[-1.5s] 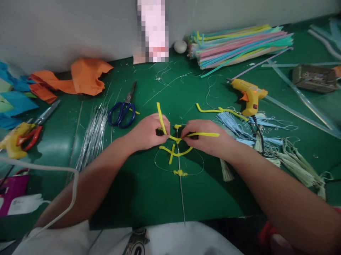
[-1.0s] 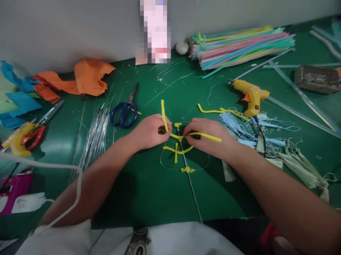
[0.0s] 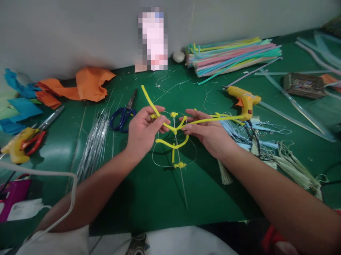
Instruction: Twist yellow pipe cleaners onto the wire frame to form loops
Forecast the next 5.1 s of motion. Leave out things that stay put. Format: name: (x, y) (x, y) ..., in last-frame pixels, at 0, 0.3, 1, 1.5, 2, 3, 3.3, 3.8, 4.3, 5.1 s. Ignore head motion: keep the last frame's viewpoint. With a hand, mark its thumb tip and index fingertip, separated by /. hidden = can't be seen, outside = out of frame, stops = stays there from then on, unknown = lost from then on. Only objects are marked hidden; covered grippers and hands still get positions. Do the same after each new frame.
wire frame with yellow ties: (177, 145) (179, 148) (183, 151) stops
long yellow pipe cleaner: (175, 130) (178, 132) (181, 134) (182, 133) (182, 135) (182, 132) stops
left hand: (167, 116)/(164, 110) (166, 114)/(166, 109) (170, 116)/(171, 113) (168, 114)/(164, 116) (165, 110)/(161, 113) (180, 126)/(174, 127) (180, 125)/(175, 125) (179, 125)/(176, 125) (174, 120)/(173, 121) (173, 120)/(170, 122)
right hand: (183, 126)/(186, 112) (182, 130)/(179, 127) (178, 135)/(179, 140) (177, 136)/(181, 139) (178, 137)/(180, 140) (182, 133)/(188, 141) (183, 133)/(185, 139) (179, 133)/(179, 138) (182, 131)/(186, 138) (179, 134)/(182, 138)

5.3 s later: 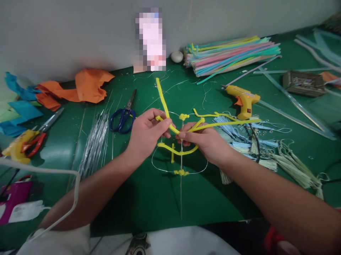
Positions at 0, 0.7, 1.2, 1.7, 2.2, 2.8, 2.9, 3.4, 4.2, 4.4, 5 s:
left hand: (173, 119)/(168, 121) (172, 116)/(167, 118) (165, 116)/(163, 113) (162, 112)/(163, 110) (159, 110)/(163, 105) (156, 112)/(163, 105) (156, 112)/(160, 104) (159, 107)/(161, 107) (167, 114)/(164, 111) (167, 114)/(163, 108) (166, 109)/(161, 106)

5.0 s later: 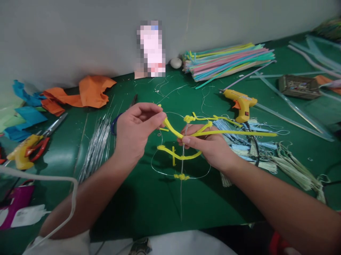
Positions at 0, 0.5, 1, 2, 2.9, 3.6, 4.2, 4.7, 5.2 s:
left hand: (166, 114)/(161, 111) (164, 116)/(158, 110) (164, 116)/(157, 111) (162, 110)/(157, 113) (161, 117)/(157, 116) (163, 112)/(160, 114) (159, 112)/(153, 115) (161, 110)/(162, 105) (165, 110)/(163, 107)
right hand: (179, 139)/(183, 145) (178, 139)/(183, 147) (179, 139)/(181, 145) (179, 138)/(184, 147) (178, 138)/(184, 148) (183, 138)/(184, 143) (181, 141)/(184, 150) (183, 137)/(189, 148) (182, 137)/(190, 148)

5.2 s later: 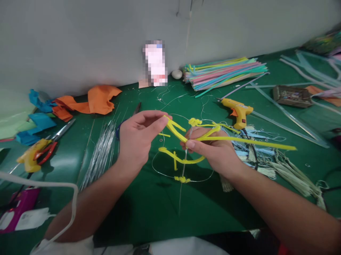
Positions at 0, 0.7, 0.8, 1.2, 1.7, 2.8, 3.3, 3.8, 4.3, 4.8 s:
left hand: (168, 118)/(166, 116) (168, 117)/(164, 121) (168, 117)/(164, 120) (168, 117)/(165, 120) (169, 117)/(164, 116) (171, 119)/(165, 121) (179, 128)/(173, 127) (170, 121)/(166, 114) (171, 121)/(162, 116) (171, 122)/(163, 114)
right hand: (183, 143)/(190, 153) (181, 143)/(189, 151) (181, 142)/(187, 147) (181, 142)/(188, 146) (181, 142)/(189, 143) (180, 142)/(187, 145) (182, 141)/(189, 147) (181, 141)/(189, 145) (180, 142)/(186, 140) (182, 143)/(188, 141)

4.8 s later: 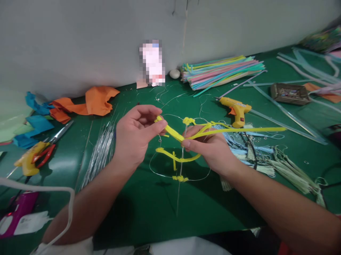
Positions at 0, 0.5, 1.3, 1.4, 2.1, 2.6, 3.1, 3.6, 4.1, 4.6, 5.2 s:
left hand: (169, 122)/(160, 114) (169, 120)/(165, 117) (178, 132)/(175, 131) stops
right hand: (180, 143)/(186, 141) (180, 141)/(185, 140) (182, 139)/(182, 139) (183, 138)/(183, 140) (191, 129)/(186, 137) (198, 122)/(196, 120) (202, 119)/(203, 124) (202, 120)/(215, 121) (198, 119)/(200, 118) (196, 121)/(198, 119) (195, 120)/(196, 119)

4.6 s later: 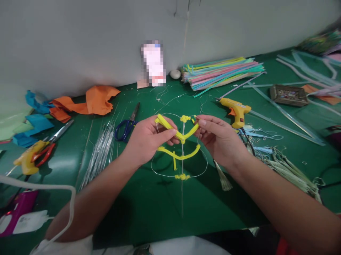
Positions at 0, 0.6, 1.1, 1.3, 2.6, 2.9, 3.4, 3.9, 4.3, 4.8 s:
wire frame with yellow ties: (183, 156) (182, 156) (183, 155) (183, 155) (186, 153) (187, 151) (184, 153) stops
long yellow pipe cleaner: (183, 138) (183, 139) (183, 138) (184, 138) (186, 130) (186, 134) (185, 138) (185, 139) stops
left hand: (178, 131)/(176, 131) (180, 131)/(177, 131) (180, 132)/(177, 131) (179, 131)/(176, 131) (175, 123)/(179, 129) (178, 135)/(182, 132) (175, 142)/(184, 142) (170, 128)/(172, 129) (167, 124)/(165, 127) (172, 128)/(169, 133)
right hand: (197, 121)/(199, 119) (196, 120)/(197, 119) (196, 121)/(196, 119) (195, 121)/(197, 118) (184, 139)/(181, 134) (197, 121)/(183, 130) (188, 126)/(180, 132) (186, 132)/(182, 133) stops

